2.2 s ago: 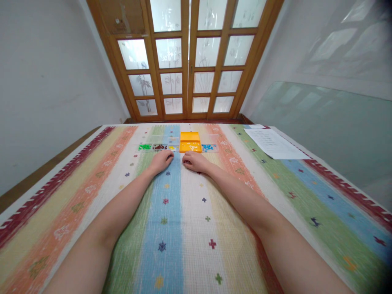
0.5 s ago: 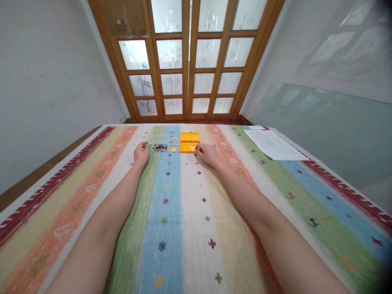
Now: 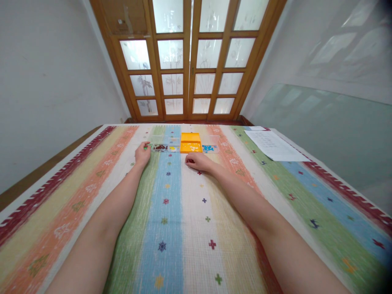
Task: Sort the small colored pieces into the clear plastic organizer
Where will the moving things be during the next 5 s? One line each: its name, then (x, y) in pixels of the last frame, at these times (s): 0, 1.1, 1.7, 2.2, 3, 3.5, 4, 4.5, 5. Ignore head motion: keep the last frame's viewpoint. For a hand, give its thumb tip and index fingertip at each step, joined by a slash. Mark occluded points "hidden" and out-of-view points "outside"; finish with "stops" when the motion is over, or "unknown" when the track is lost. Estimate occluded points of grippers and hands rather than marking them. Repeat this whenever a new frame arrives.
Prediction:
left hand: (150, 147)/(149, 143) (161, 151)/(164, 148) (171, 157)/(174, 155) (171, 158)/(175, 153) (178, 161)/(181, 152) (180, 161)/(182, 152) (180, 161)/(182, 151) (178, 159)/(181, 149) (176, 151)/(178, 142)
right hand: (189, 164)/(187, 165) (203, 148)/(202, 148) (207, 142)/(205, 141) (206, 146)/(206, 144) (205, 143)/(204, 143) unknown

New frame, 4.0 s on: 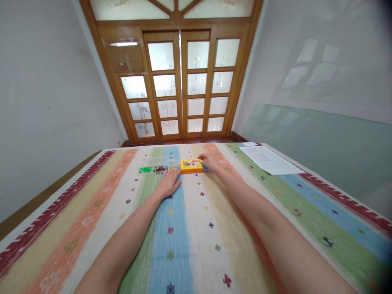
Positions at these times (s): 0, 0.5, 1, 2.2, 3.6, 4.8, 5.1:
yellow hinged box with picture lid: (191, 164) (191, 164) (192, 165) (192, 165) (191, 166) (218, 162) (218, 162)
clear case of green pieces: (146, 170) (146, 170) (146, 170) (146, 170) (145, 171) (182, 168) (187, 167)
clear case of brown pieces: (160, 170) (160, 170) (160, 170) (162, 168) (160, 169) (196, 169) (199, 169)
clear case for blue pieces: (206, 168) (206, 168) (206, 168) (206, 168) (206, 168) (240, 162) (242, 163)
left hand: (181, 181)/(182, 171) (179, 179)/(181, 169) (177, 172)/(178, 162) (165, 170)/(165, 162) (152, 177)/(151, 168) (188, 173)/(181, 163) (193, 175)/(191, 165)

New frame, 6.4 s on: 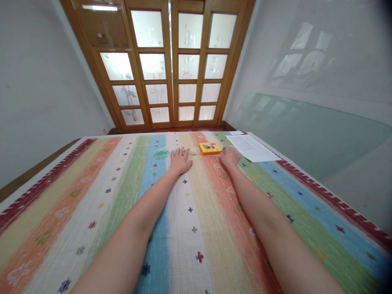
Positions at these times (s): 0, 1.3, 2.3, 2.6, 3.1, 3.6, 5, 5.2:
yellow hinged box with picture lid: (211, 148) (211, 148) (211, 148) (211, 148) (211, 148) (211, 148) (204, 149) (201, 151)
small clear case of yellow pieces: (194, 151) (194, 151) (194, 151) (194, 151) (194, 151) (194, 151) (190, 153) (185, 155)
clear case for blue pieces: (228, 150) (226, 151) (226, 151) (226, 151) (226, 151) (226, 151) (219, 148) (215, 151)
left hand: (191, 161)/(188, 150) (169, 171)/(170, 162) (171, 183)/(171, 168) (170, 183)/(170, 167) (170, 183)/(171, 168) (171, 183)/(171, 168) (166, 158)/(163, 151) (159, 160)/(158, 153)
right hand: (223, 152)/(222, 149) (186, 167)/(184, 160) (175, 183)/(174, 166) (176, 180)/(174, 166) (176, 179)/(173, 168) (175, 181)/(173, 167) (213, 148)/(218, 146) (208, 150)/(213, 147)

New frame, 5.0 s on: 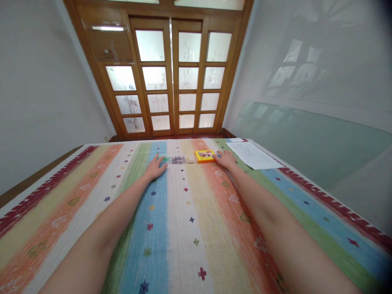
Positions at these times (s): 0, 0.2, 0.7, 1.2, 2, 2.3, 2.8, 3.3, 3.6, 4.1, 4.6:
yellow hinged box with picture lid: (205, 156) (202, 158) (174, 168) (168, 168) stops
clear case of green pieces: (164, 160) (160, 162) (127, 172) (118, 172) stops
clear case of brown pieces: (178, 160) (174, 162) (142, 173) (138, 174) stops
small clear case of yellow pieces: (191, 160) (186, 162) (154, 175) (145, 174) stops
clear case for blue pieces: (220, 155) (216, 158) (192, 167) (190, 168) (189, 168) (190, 167) (184, 169) (169, 180) (168, 179) (168, 178) (168, 170)
left hand: (167, 165)/(164, 158) (160, 167)/(159, 160) (128, 171)/(129, 169) (145, 175)/(142, 167) (151, 177)/(145, 166) (150, 177)/(145, 166) (162, 179)/(164, 166) (173, 188)/(173, 170) (172, 187)/(172, 170) (171, 185)/(170, 166) (163, 181)/(165, 163)
right hand: (214, 155)/(219, 152) (210, 157)/(214, 154) (189, 168)/(193, 161) (189, 172)/(190, 162) (189, 171)/(191, 161) (189, 171)/(191, 161) (186, 174)/(185, 164) (174, 187)/(171, 176) (173, 186)/(170, 176) (171, 183)/(170, 174) (178, 174)/(173, 168)

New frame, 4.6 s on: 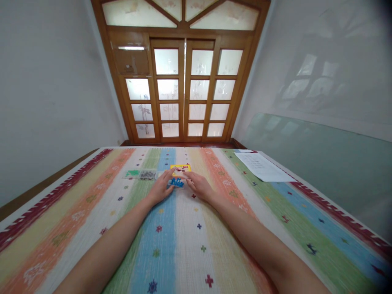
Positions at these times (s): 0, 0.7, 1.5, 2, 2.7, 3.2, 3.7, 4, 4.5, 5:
yellow hinged box with picture lid: (181, 170) (181, 170) (181, 170) (181, 170) (181, 170) (180, 177) (180, 179) (182, 179) (182, 171) (177, 169)
clear case for blue pieces: (178, 176) (179, 182) (175, 180) (197, 171) (205, 173) stops
pile of small blue pieces: (176, 183) (175, 191) stops
left hand: (173, 186)/(176, 168) (172, 183)/(182, 175) (177, 183)/(176, 173) (175, 184)/(176, 176) (173, 184)/(173, 175) (171, 180)/(171, 172) (171, 181)/(171, 172) (172, 179)/(170, 171) (168, 173)/(171, 171) (160, 170)/(163, 165)
right hand: (187, 180)/(182, 174) (183, 187)/(179, 173) (181, 188)/(176, 175) (195, 175)/(192, 168) (189, 181)/(188, 173) (187, 181)/(188, 175) (188, 178)/(190, 175) (191, 173)/(192, 173) (200, 167)/(198, 168) (197, 170)/(194, 169)

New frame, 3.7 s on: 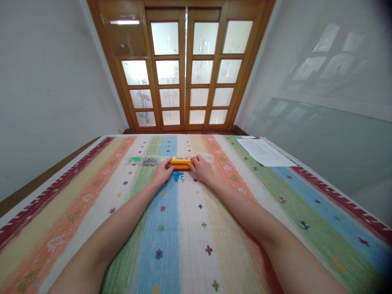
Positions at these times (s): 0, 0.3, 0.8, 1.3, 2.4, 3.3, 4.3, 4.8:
yellow hinged box with picture lid: (182, 163) (185, 163) (184, 156) (180, 153) (178, 154) (180, 156) (181, 159) (179, 156)
left hand: (174, 167)/(173, 159) (174, 166)/(173, 158) (171, 160)/(173, 157) (163, 156)/(165, 152) (165, 156)/(167, 154) (179, 165)/(168, 149) (175, 164)/(171, 152) (173, 163)/(169, 155)
right hand: (190, 164)/(192, 161) (193, 159)/(194, 159) (202, 153)/(200, 154) (199, 156)/(196, 155) (189, 169)/(188, 153) (189, 166)/(188, 152) (193, 161)/(190, 155) (196, 160)/(192, 153)

